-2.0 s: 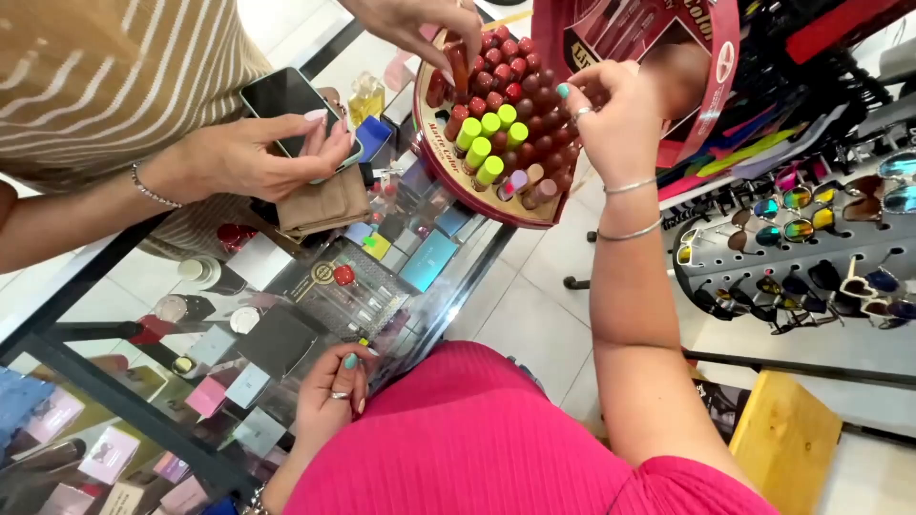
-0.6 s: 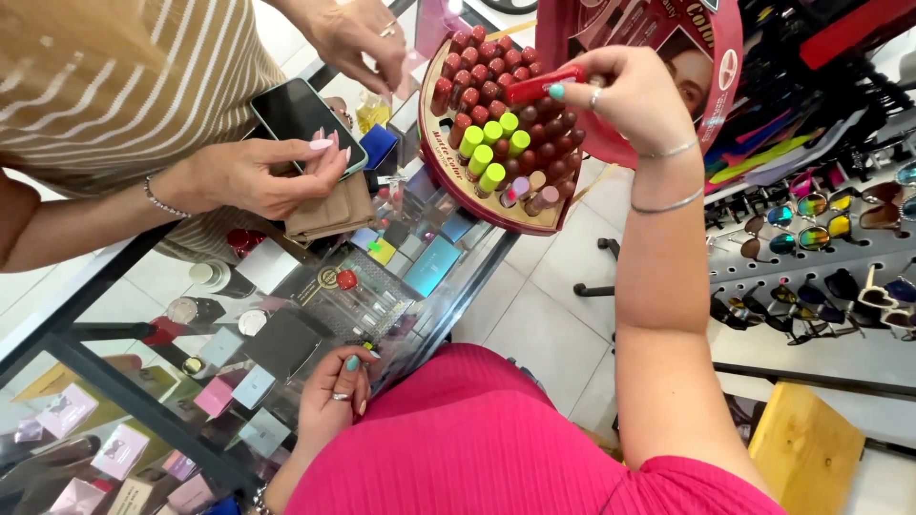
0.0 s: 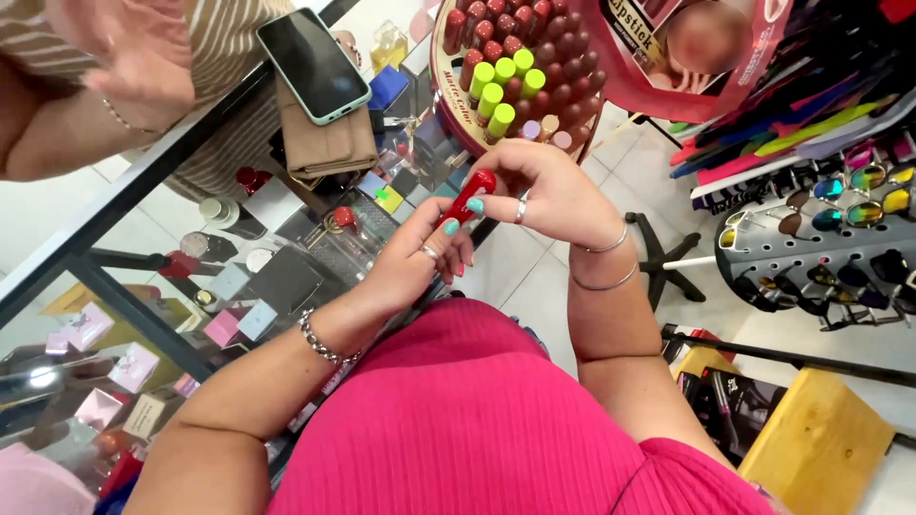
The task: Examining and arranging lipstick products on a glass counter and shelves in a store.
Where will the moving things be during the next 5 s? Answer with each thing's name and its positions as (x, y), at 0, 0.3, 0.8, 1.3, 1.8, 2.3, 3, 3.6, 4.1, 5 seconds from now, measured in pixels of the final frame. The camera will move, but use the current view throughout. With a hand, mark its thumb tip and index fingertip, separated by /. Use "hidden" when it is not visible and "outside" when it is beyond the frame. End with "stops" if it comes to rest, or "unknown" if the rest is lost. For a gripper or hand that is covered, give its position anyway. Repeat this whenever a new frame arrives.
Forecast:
bright red lipstick tube: (458, 215) (454, 205) (462, 208) (447, 200) (445, 202) (443, 214) (442, 214) (448, 208) (491, 128) (538, 24)
bright red lipstick cap: (479, 185) (603, 112) (522, 185) (505, 187) (503, 190) (501, 192) (463, 182) (472, 192) (532, 114) (543, 51)
left hand: (453, 223)/(472, 211) (452, 209)/(472, 210) (454, 210)/(480, 206) (458, 216)/(452, 200) (457, 217)/(451, 203) (423, 193)/(446, 240) (419, 199)/(450, 235) (439, 211)/(459, 211) (443, 207)/(450, 189) (449, 203)/(459, 196)
right hand: (472, 202)/(467, 179) (618, 109)/(608, 84) (471, 194)/(508, 187) (450, 191)/(486, 187) (450, 194)/(486, 191) (450, 205)/(488, 194) (485, 161)/(452, 174) (457, 185)/(434, 182) (515, 123)/(531, 85) (525, 38)/(546, 20)

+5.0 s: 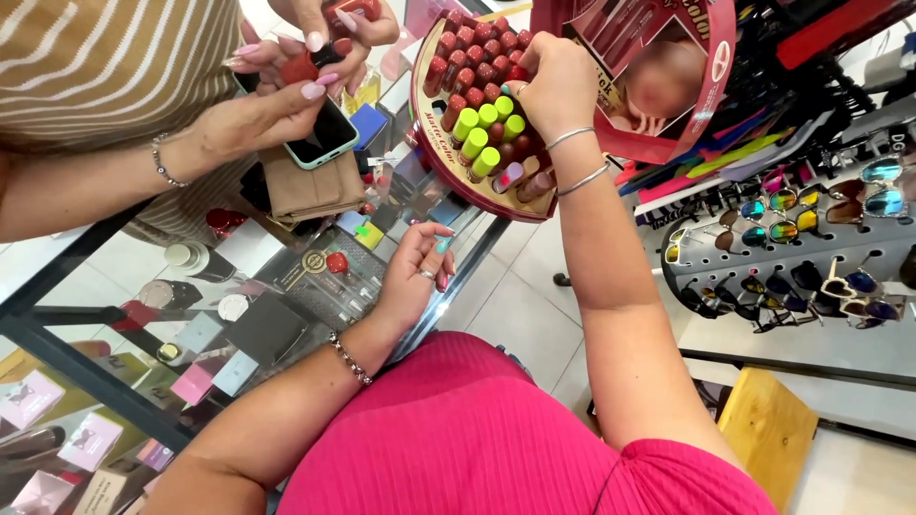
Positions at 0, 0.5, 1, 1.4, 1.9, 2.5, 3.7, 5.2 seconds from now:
bright red lipstick cap: (525, 100) (524, 73) (520, 78) (516, 83) (511, 89) stops
brownish-red lipstick tube: hidden hidden hidden hidden (495, 59) (432, 232) (420, 231) (418, 249)
brownish-red lipstick cap: hidden hidden hidden hidden (527, 39) (513, 167) (467, 229) (440, 235)
left hand: (442, 244)/(451, 236) (444, 246)/(452, 237) (443, 246)/(453, 237) (444, 246)/(453, 239) (443, 244)/(451, 237) (427, 243)/(435, 237) (429, 245)/(417, 227) (394, 236)/(435, 242)
right hand: (506, 86)/(525, 72) (519, 81)/(526, 77) (493, 63)/(497, 59) (477, 78)/(494, 76) (516, 49)/(522, 42) (508, 178)/(497, 166) (422, 229)/(432, 217) (428, 252)/(412, 215)

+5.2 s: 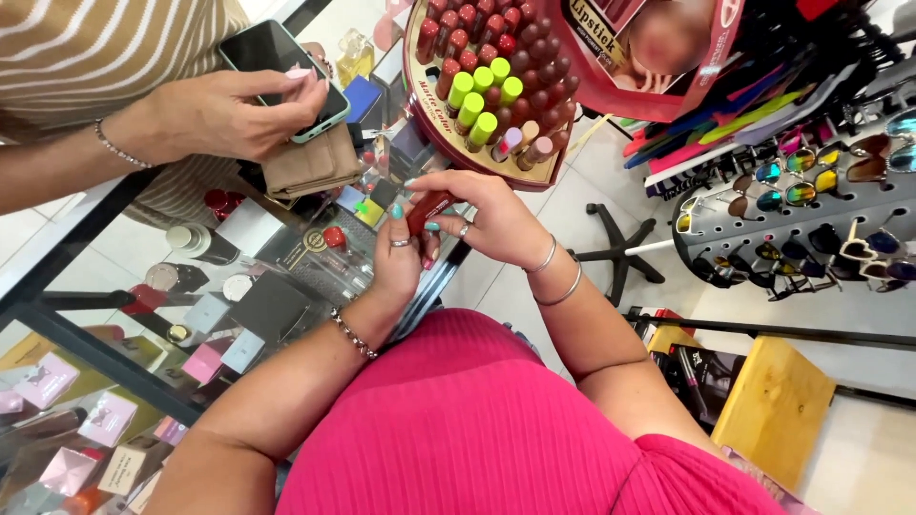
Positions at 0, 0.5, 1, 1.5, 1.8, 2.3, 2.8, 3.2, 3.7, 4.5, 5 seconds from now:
brownish-red lipstick tube: (418, 217) (484, 11) (480, 34) hidden hidden hidden hidden hidden hidden hidden hidden
brownish-red lipstick cap: (438, 200) outside (489, 18) hidden hidden hidden hidden hidden hidden hidden hidden
brown lip gloss tube: (474, 147) (474, 147) (474, 147) (474, 147) (474, 147) (470, 129) (446, 221) stops
lime green lip gloss applicator cap: (482, 130) (482, 130) (482, 130) (482, 130) (482, 130) (505, 104) (469, 192) (469, 200) (475, 205) (469, 199) (476, 192)
left hand: (394, 207)/(436, 212) (407, 209)/(437, 208) (410, 204)/(438, 206) (414, 205)/(440, 206) (410, 205)/(436, 205) (417, 210)/(433, 204) (433, 231)/(447, 231) (422, 214)/(437, 255) (429, 227)/(442, 257) (432, 231)/(442, 253) (434, 232)/(447, 249)
right hand: (426, 219)/(408, 181) (494, 14)/outside (484, 24)/(484, 4) (483, 30)/(477, 20) (478, 82)/(499, 68) (494, 106)/(505, 96) (458, 190)/(458, 186) (472, 199)/(453, 171) (484, 213)/(477, 164) (479, 208)/(473, 154) (483, 208)/(477, 142)

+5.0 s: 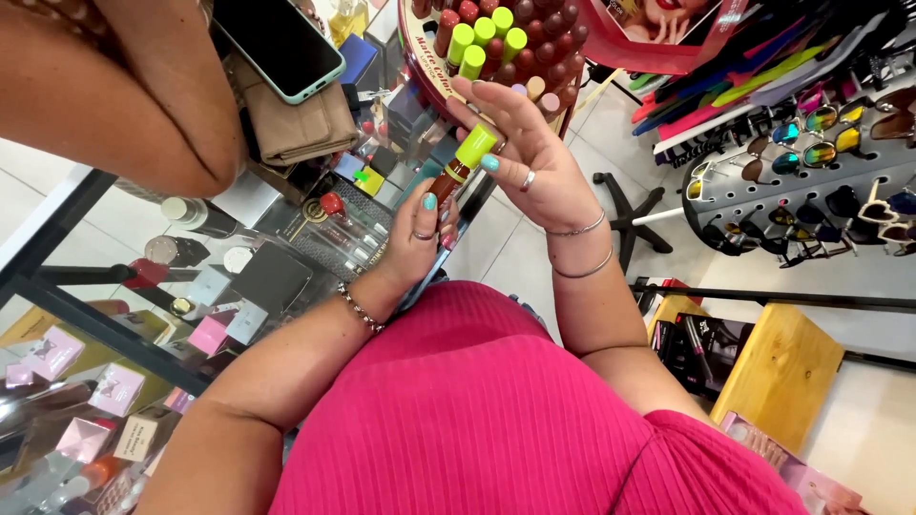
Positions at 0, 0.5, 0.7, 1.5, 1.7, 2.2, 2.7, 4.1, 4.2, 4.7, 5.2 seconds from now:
lime green lip gloss applicator cap: (475, 146) (497, 129) (503, 129) (524, 105) (532, 103) (518, 110) (517, 108) (502, 124) (502, 124) (509, 122) (528, 117)
left hand: (433, 193)/(447, 212) (434, 196)/(450, 215) (444, 202)/(449, 217) (451, 205)/(448, 203) stops
right hand: (483, 164)/(476, 91) (491, 132)/(493, 97) (496, 123)/(502, 98) (529, 98)/(525, 72) (547, 94)/(534, 72) (538, 101)/(519, 83) (537, 101)/(518, 83) (501, 121)/(502, 84) (496, 125)/(499, 85) (495, 127)/(508, 87) (540, 107)/(530, 94)

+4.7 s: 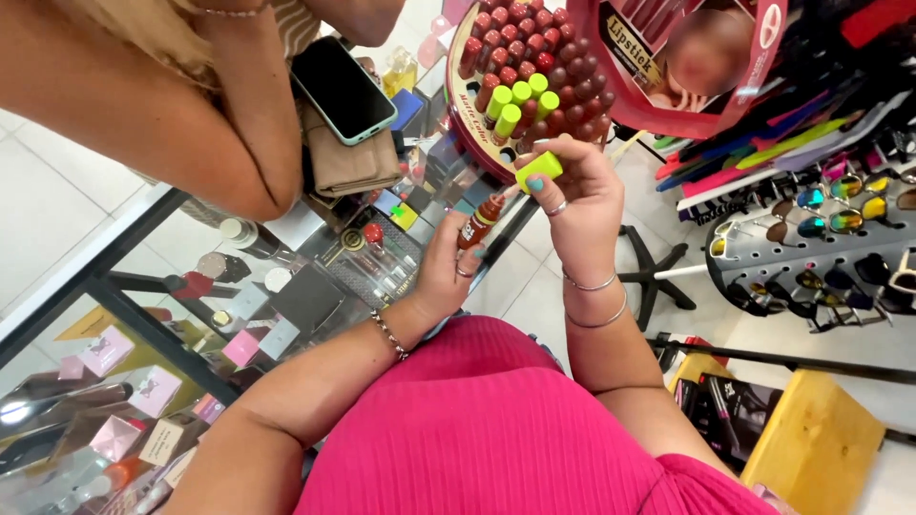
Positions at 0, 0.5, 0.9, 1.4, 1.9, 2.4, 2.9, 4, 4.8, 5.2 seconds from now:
brown lip gloss tube: (479, 223) (476, 226) (476, 225) (490, 239) (480, 240) (482, 245) (487, 247) (487, 245) (491, 220) (510, 154)
lime green lip gloss applicator cap: (538, 172) (555, 169) (548, 173) (535, 189) (514, 208) (515, 216) (519, 225) (519, 222) (529, 201) (529, 144)
left hand: (478, 241)/(477, 230) (477, 244)/(476, 235) (478, 243)/(477, 234) (491, 259)/(484, 242) (484, 253)/(481, 237) (490, 256)/(489, 236) (494, 260)/(490, 240) (494, 258)/(489, 243) (500, 249)/(481, 229) (490, 245)/(481, 220)
right hand: (526, 175)/(539, 142) (567, 161)/(558, 149) (547, 166)/(554, 149) (522, 198)/(525, 164) (499, 220)/(497, 192) (507, 229)/(507, 188) (525, 259)/(534, 162) (525, 231)/(548, 152) (526, 207)/(528, 173) (542, 159)/(529, 129)

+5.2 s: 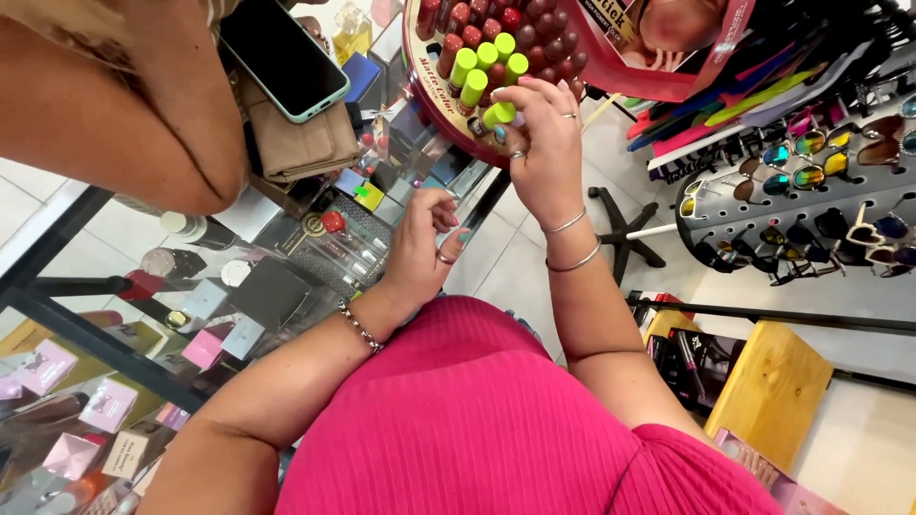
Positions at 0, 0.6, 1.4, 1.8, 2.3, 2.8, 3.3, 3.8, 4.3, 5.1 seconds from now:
clear pink lip gloss tube: hidden hidden hidden (538, 117) (440, 213) (444, 217) stops
rose-brown lip gloss applicator cap: hidden hidden (584, 76) (580, 91) (462, 181) (466, 187) (466, 182) (466, 174) (504, 153) (502, 142)
left hand: (463, 228)/(452, 201) (463, 224)/(452, 197) (462, 222)/(456, 198) (459, 221)/(456, 200) (425, 217)/(443, 231) (427, 224)/(443, 241) (432, 224)/(447, 240) (432, 220)/(442, 230) (439, 228)/(439, 228) (440, 236)/(443, 233)
right hand: (514, 131)/(499, 98) (494, 106)/(490, 92) (591, 79)/(594, 71) (595, 87)/(590, 85) (453, 187)/(450, 174) (464, 206)/(453, 129) (473, 196)/(464, 130) (466, 186)/(459, 136) (492, 156)/(496, 127) (529, 136)/(509, 126)

